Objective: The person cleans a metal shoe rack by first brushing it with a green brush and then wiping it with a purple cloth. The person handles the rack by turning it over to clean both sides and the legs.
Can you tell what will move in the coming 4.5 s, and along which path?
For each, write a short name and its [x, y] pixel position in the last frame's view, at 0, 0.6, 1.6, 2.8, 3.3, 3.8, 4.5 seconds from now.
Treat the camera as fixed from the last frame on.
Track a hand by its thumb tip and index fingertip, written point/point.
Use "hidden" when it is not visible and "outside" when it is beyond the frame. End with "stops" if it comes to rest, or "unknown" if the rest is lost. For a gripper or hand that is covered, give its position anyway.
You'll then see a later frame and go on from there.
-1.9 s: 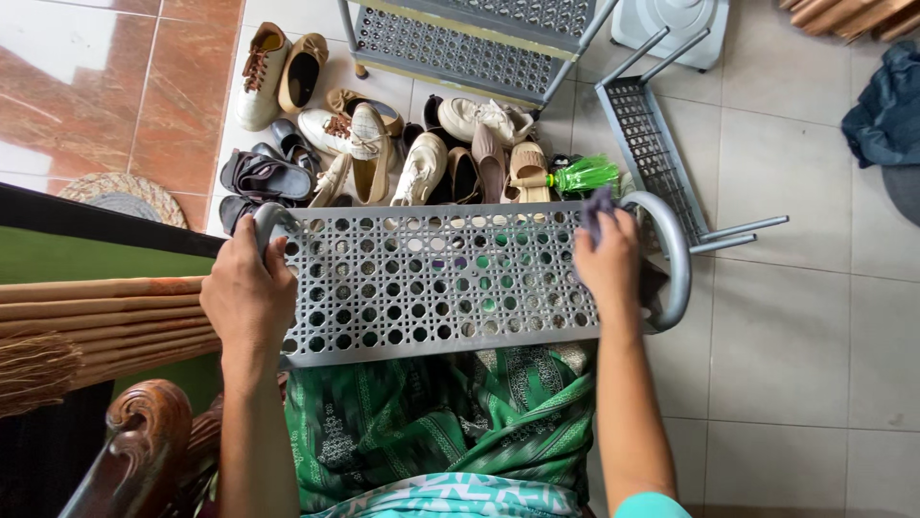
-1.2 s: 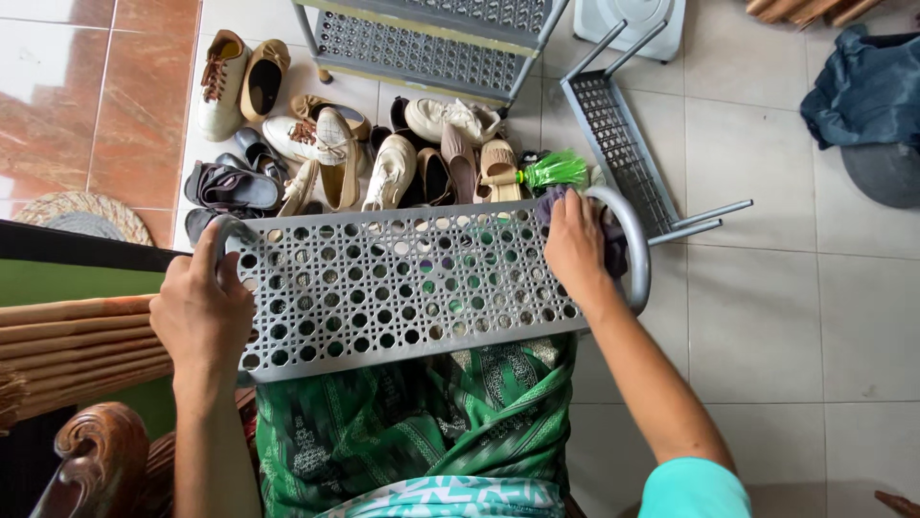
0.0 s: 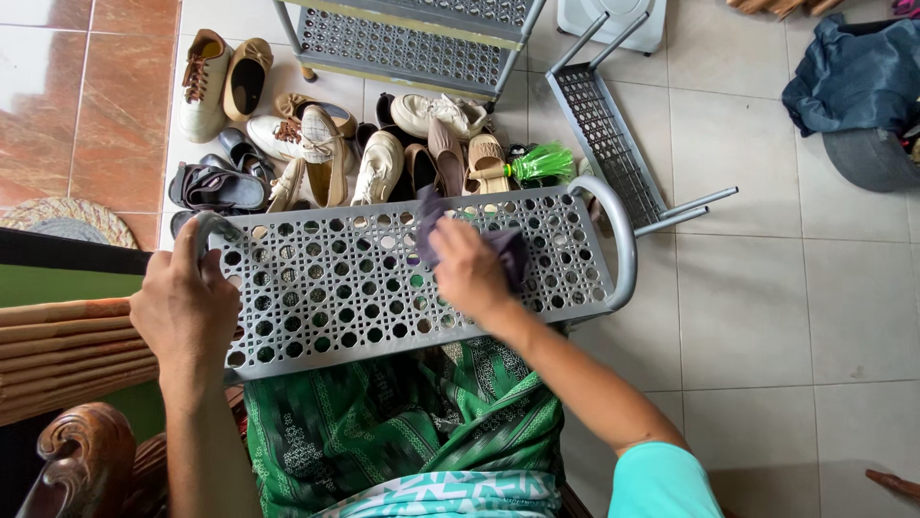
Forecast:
purple cloth: [471, 242] [562, 220] [531, 263] [586, 178] [565, 178] [571, 195] [620, 278]
right hand: [450, 256]/[440, 239] [550, 250]/[554, 221] [529, 290]/[513, 269] [599, 191]/[602, 163] [565, 173]/[566, 169] [573, 203]/[585, 200] [632, 289]/[640, 280]

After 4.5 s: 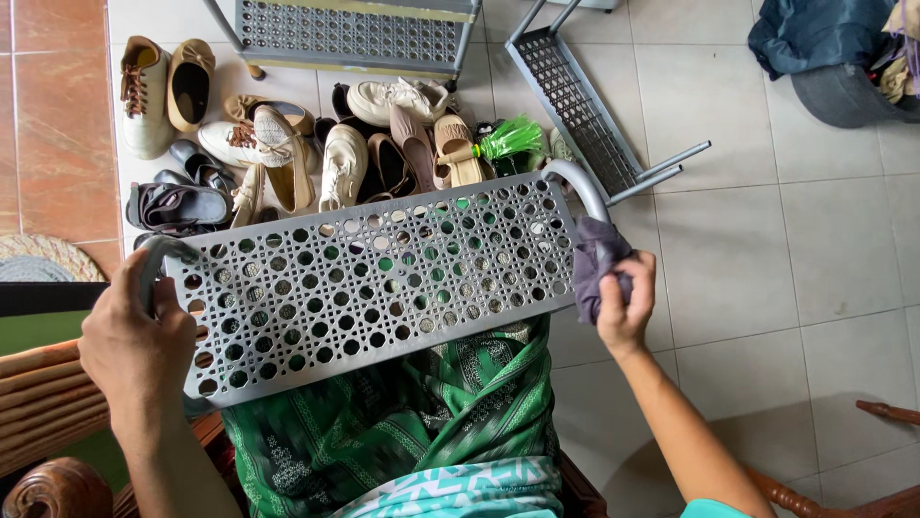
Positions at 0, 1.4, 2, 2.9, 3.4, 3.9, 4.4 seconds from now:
purple cloth: [597, 263] [623, 320] [329, 335] [313, 297] [466, 240] [466, 210] [258, 318]
left hand: [163, 288]/[148, 264] [163, 288]/[140, 263] [170, 290]/[150, 260] [157, 298]/[132, 266] [157, 293]/[133, 269] [143, 296]/[130, 276] [94, 312]/[91, 294]
right hand: [610, 273]/[616, 263] [612, 297]/[617, 283] [309, 373]/[282, 360] [245, 321]/[242, 301] [442, 240]/[422, 230] [442, 212]/[441, 189] [185, 367]/[173, 351]

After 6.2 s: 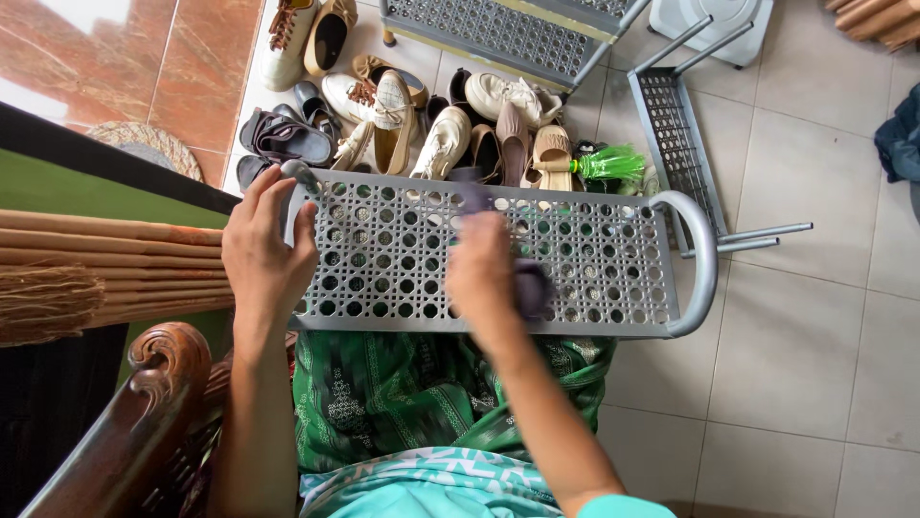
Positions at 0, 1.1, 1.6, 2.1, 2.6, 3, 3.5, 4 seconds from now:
purple cloth: [506, 252] [538, 263] [613, 257] [586, 274] [639, 255] [655, 222] [659, 245] [655, 238]
right hand: [467, 235]/[469, 235] [496, 255]/[496, 230] [585, 255]/[587, 228] [543, 270]/[548, 244] [625, 265]/[635, 239] [641, 231]/[660, 213] [642, 259]/[667, 243] [623, 234]/[650, 215]

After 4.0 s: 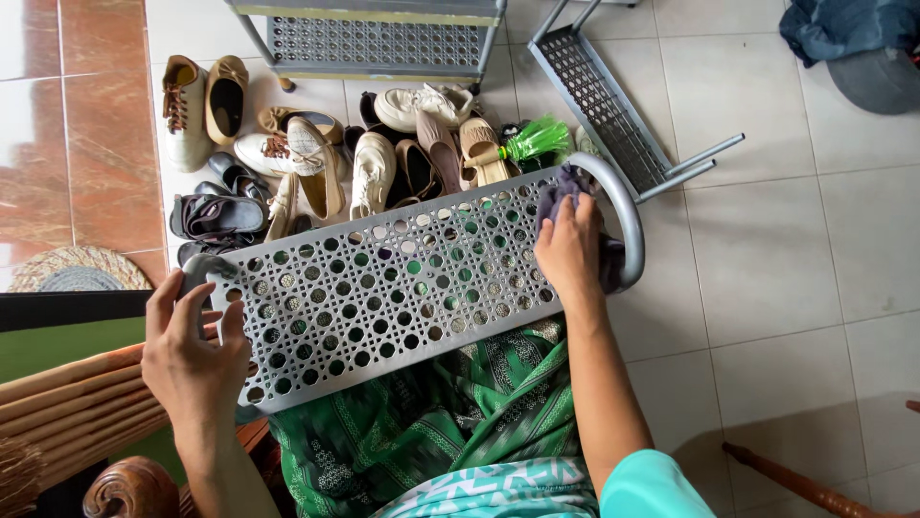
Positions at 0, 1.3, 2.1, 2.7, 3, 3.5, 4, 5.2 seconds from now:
purple cloth: [575, 216] [482, 218] [585, 213] [417, 280] [506, 249] [665, 171] [576, 157] [608, 247]
right hand: [544, 221]/[564, 196] [459, 232]/[452, 208] [571, 247]/[582, 218] [392, 307]/[382, 278] [480, 265]/[468, 250] [660, 213]/[666, 186] [579, 182]/[573, 177] [610, 241]/[607, 222]

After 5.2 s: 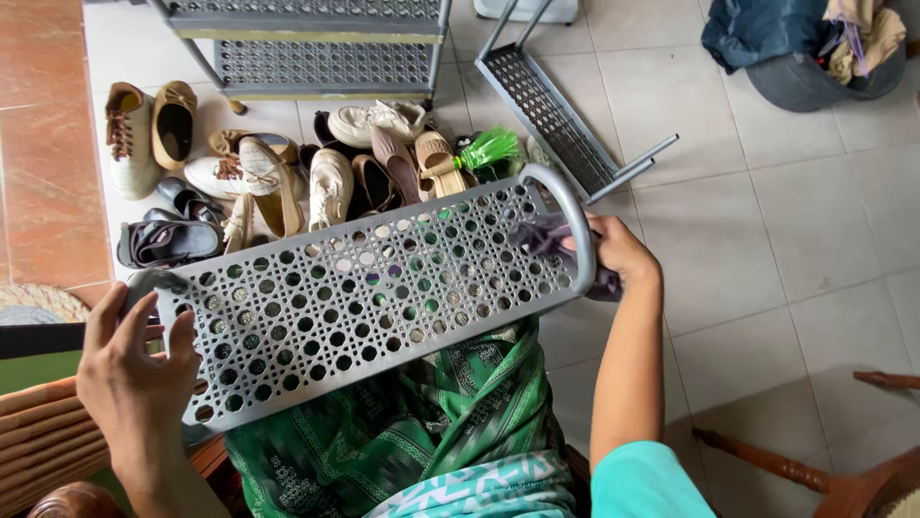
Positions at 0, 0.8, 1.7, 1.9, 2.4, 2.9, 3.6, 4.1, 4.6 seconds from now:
gray perforated shoe rack shelf with handles: [359, 294] [367, 292] [364, 268] [368, 288] [393, 294] [388, 306] [380, 290] [365, 299] [370, 295]
purple cloth: [563, 248] [593, 295] [627, 239] [628, 275] [642, 297] [637, 304] [569, 337] [449, 266] [475, 254]
left hand: [185, 315]/[149, 302] [155, 325]/[151, 300] [63, 388]/[47, 365] outside/[61, 451] [104, 514]/[125, 442] [69, 442]/[74, 395] [219, 410]/[155, 382] [225, 427]/[122, 483] [346, 345]/[306, 304]
right hand: [564, 242]/[561, 224] [591, 273]/[583, 261] [661, 226]/[634, 220] [664, 266]/[637, 251] [633, 308]/[652, 285] [615, 302]/[635, 285] [569, 339]/[565, 318] [401, 287]/[399, 274] [485, 246]/[484, 223]

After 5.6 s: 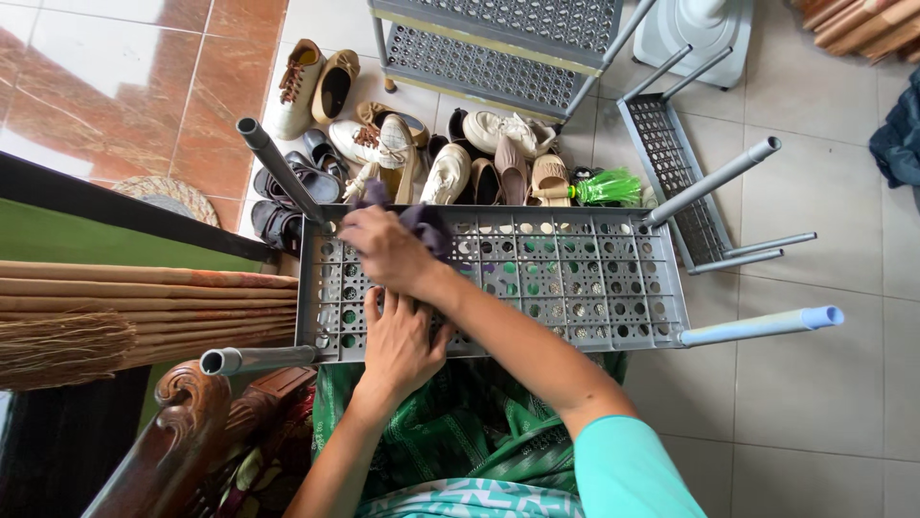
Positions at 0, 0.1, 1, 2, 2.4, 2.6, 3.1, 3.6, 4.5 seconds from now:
gray perforated shoe rack shelf with handles: [487, 282] [488, 279] [483, 277] [478, 265] [473, 264] [472, 264] [466, 259] [474, 260] [478, 261]
purple cloth: [408, 223] [393, 227] [532, 252] [536, 283] [556, 253] [630, 284] [730, 301] [776, 277] [756, 293]
left hand: [449, 329]/[429, 292] [448, 327]/[429, 284] [437, 304]/[431, 274] stops
right hand: [369, 244]/[344, 236] [345, 253]/[327, 237] [526, 296]/[529, 266] [536, 324]/[528, 305] [562, 291]/[562, 263] [639, 308]/[637, 277] [712, 295]/[754, 287] [768, 273]/[800, 253] [745, 293]/[768, 280]

